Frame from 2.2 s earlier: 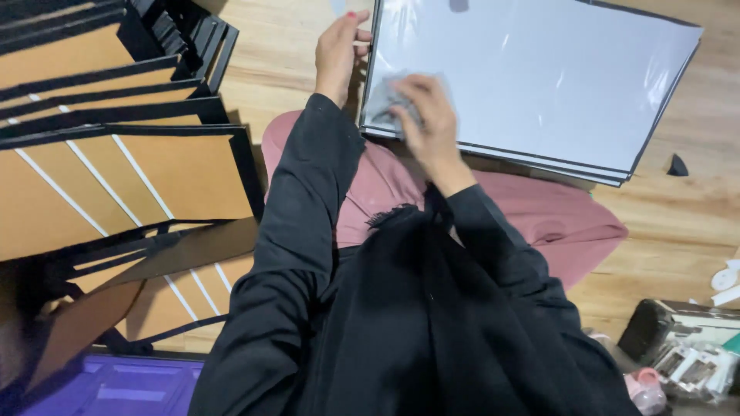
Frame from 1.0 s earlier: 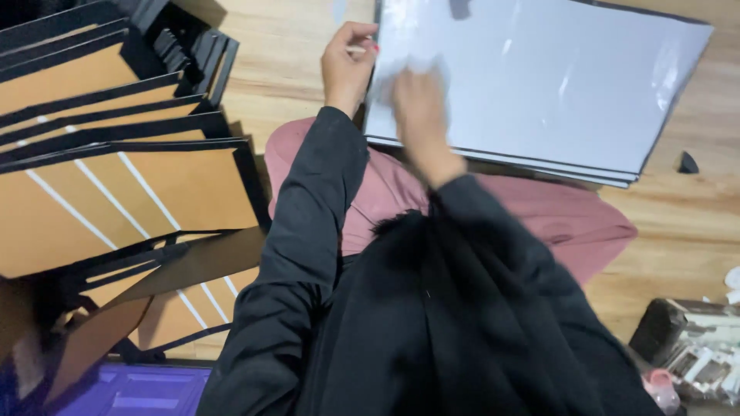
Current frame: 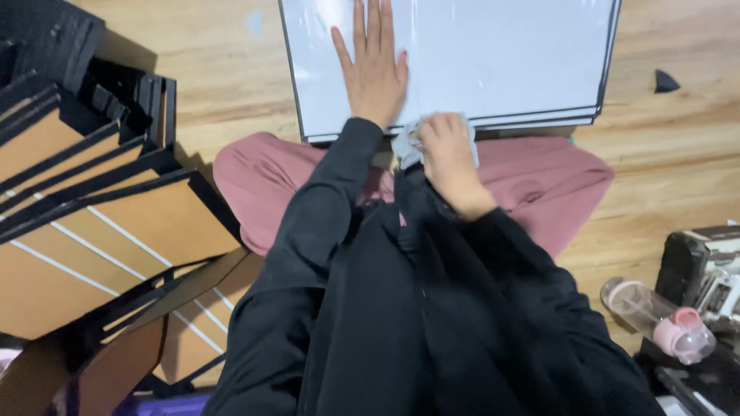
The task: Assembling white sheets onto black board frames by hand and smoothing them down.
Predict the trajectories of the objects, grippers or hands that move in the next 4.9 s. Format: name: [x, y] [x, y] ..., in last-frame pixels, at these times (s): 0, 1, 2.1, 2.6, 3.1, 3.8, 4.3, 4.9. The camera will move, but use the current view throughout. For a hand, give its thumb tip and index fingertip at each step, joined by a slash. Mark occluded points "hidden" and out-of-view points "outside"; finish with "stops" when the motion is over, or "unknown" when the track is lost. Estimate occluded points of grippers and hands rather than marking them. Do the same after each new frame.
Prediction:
grey cloth: [425, 139] [483, 18] hidden [565, 3] [590, 9] hidden hidden [506, 55]
left hand: [405, 47]/[395, 3] [442, 59]/[430, 11] [444, 59]/[428, 9] [443, 63]/[423, 8] [442, 63]/[423, 8] [441, 64]/[421, 9] [440, 67]/[422, 10] [437, 62]/[414, 12]
right hand: [426, 130]/[426, 124] [485, 16]/outside [496, 25]/[503, 20] [526, 53]/[533, 44] [598, 4]/outside outside outside [477, 57]/[484, 27]

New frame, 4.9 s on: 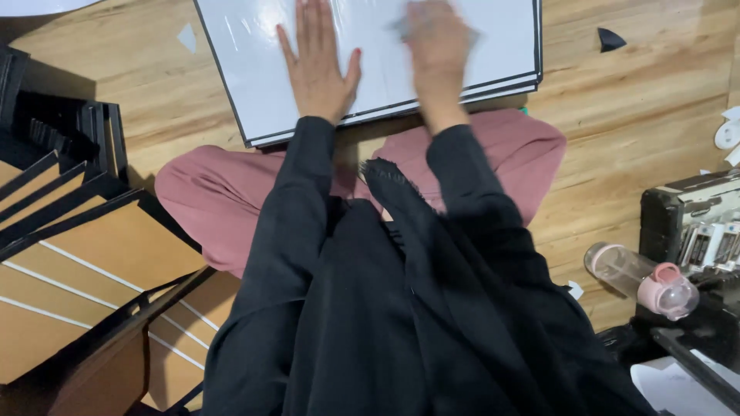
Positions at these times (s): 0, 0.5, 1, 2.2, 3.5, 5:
grey cloth: [434, 30] [479, 39] [478, 24] [294, 92] [236, 80] [257, 79]
left hand: [359, 45]/outside [299, 57]/[263, 21] [267, 65]/[235, 27] [224, 61]/[223, 42] [150, 90]/[205, 41] [149, 77]/[206, 35]
right hand: [406, 37]/[406, 5] [455, 34]/[487, 19] [473, 34]/[476, 26] [288, 110]/[251, 82] [213, 101]/[216, 96] [245, 92]/[248, 95]

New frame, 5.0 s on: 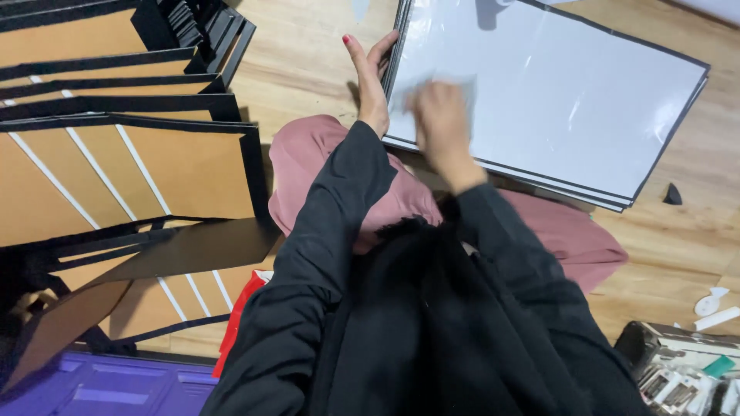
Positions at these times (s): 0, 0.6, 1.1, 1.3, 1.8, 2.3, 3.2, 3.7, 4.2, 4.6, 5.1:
grey cloth: [439, 99] [472, 27] [458, 122] [569, 56] [517, 159] [567, 71] [616, 208] [612, 209] [596, 201] [540, 165] [489, 161]
left hand: [343, 43]/[398, 29] [352, 41]/[396, 30] [348, 46]/[398, 35] [351, 47]/[399, 35] [476, 98]/[496, 63] [480, 108]/[498, 63] [442, 155]/[423, 105] [498, 208]/[489, 158] [451, 199]/[444, 150] [419, 116]/[392, 69] [427, 96]/[391, 52]
right hand: [421, 103]/[421, 107] [455, 32]/[453, 37] [446, 126]/[448, 127] [550, 52]/[561, 39] [497, 147]/[498, 136] [544, 68]/[542, 65] [618, 209]/[628, 199] [606, 204]/[617, 201] [587, 201]/[600, 198] [539, 156]/[545, 154] [466, 155]/[465, 144]

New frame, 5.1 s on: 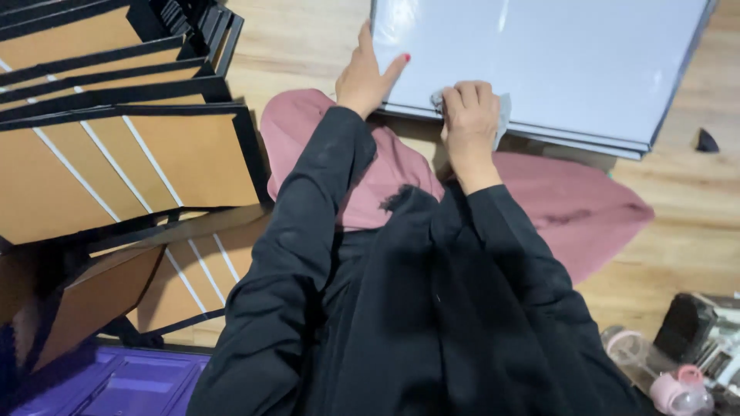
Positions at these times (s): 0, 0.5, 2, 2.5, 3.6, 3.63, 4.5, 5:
grey cloth: [474, 111] [476, 107] hidden outside [486, 35] [490, 41] [672, 190] [672, 190]
bunch of white-lined black boards: [534, 52] [534, 52] [534, 52] [534, 52] [534, 52] [534, 52] [547, 39] [542, 28]
left hand: [405, 56]/[367, 19] [408, 56]/[372, 22] [461, 65]/[452, 8] [536, 72]/[553, 13] [435, 36]/outside [428, 37]/outside [394, 33]/[373, 4] [351, 18]/[355, 19]

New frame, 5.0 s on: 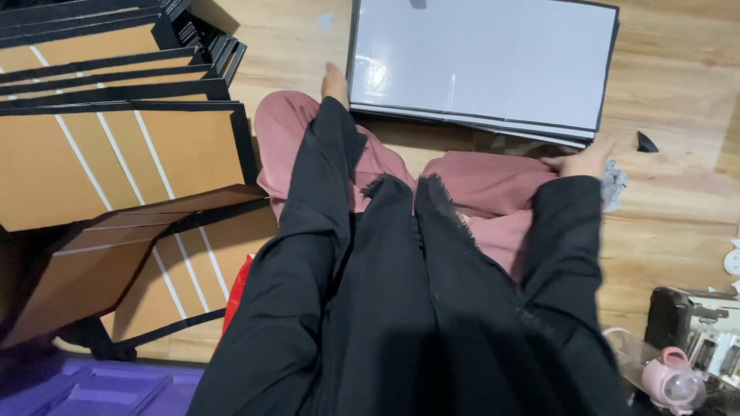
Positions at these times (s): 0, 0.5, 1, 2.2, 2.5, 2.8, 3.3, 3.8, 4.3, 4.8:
bunch of white-lined black boards: [480, 60] [470, 60] [479, 34] [479, 34] [479, 34] [473, 36] [472, 36] [461, 81] [472, 73] [514, 113]
left hand: [331, 58]/[336, 62] [303, 65]/[321, 84] [311, 73]/[332, 95] [320, 75]/[340, 78] [330, 70]/[335, 77] [348, 47]/[369, 46] [348, 38]/[341, 44] [364, 46]/[346, 57] [383, 81]/[352, 76] [424, 138]/[421, 125]
right hand: [597, 128]/[573, 132] [589, 156]/[548, 152] [589, 126]/[551, 107] [596, 145]/[563, 127] [610, 150]/[578, 129] [585, 127]/[578, 120] [604, 38]/[593, 55] [575, 116]/[582, 123] [594, 111]/[603, 116] [612, 173]/[629, 175]

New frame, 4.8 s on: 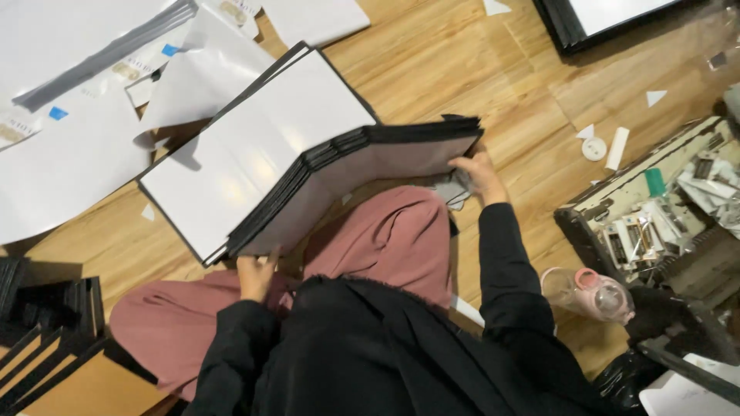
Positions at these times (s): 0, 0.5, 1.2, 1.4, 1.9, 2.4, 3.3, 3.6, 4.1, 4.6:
bunch of white-lined black boards: [341, 171] [352, 145] outside [596, 10] [596, 10] [622, 2] hidden hidden hidden outside
left hand: [280, 246]/[271, 238] [274, 229]/[259, 221] outside outside [354, 169]/[338, 116] [363, 174]/[340, 119] [190, 224]/[187, 229] [191, 220]/[183, 224] [196, 216]/[191, 225] [199, 217]/[182, 234]
right hand: [448, 159]/[462, 150] [448, 155]/[457, 130] [593, 60]/[584, 53] [556, 52]/[611, 34] [594, 50]/[580, 43] outside [357, 94]/[368, 97] [351, 81]/[368, 81] [356, 81]/[378, 91] [353, 95]/[375, 108]

